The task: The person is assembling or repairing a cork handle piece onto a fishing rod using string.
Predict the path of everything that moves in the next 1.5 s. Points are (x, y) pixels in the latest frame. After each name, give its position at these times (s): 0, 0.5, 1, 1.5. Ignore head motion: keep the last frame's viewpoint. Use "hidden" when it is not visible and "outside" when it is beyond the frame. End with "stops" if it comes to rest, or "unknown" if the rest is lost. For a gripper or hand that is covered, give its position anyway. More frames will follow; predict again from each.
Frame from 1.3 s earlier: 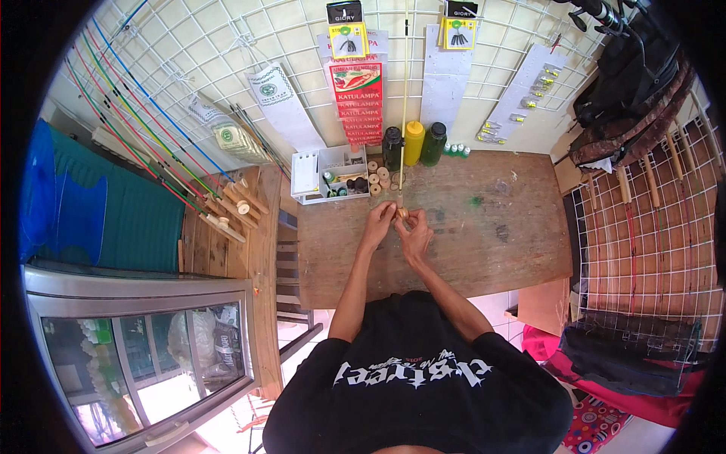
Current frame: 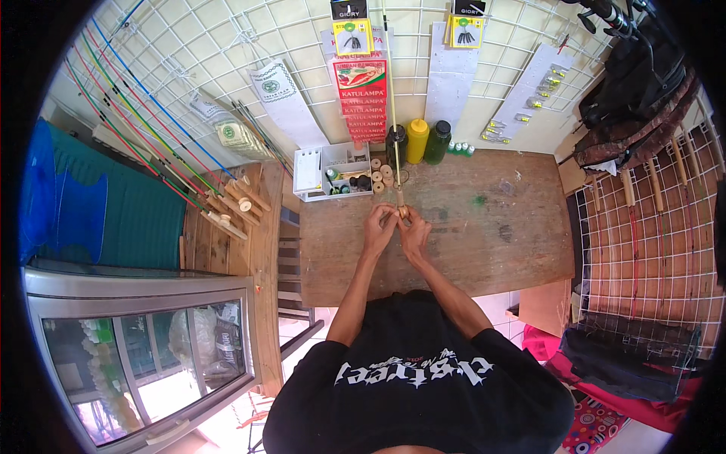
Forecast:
yellow fishing rod with cork handle: (398, 168) (399, 168) (392, 169) (414, 170)

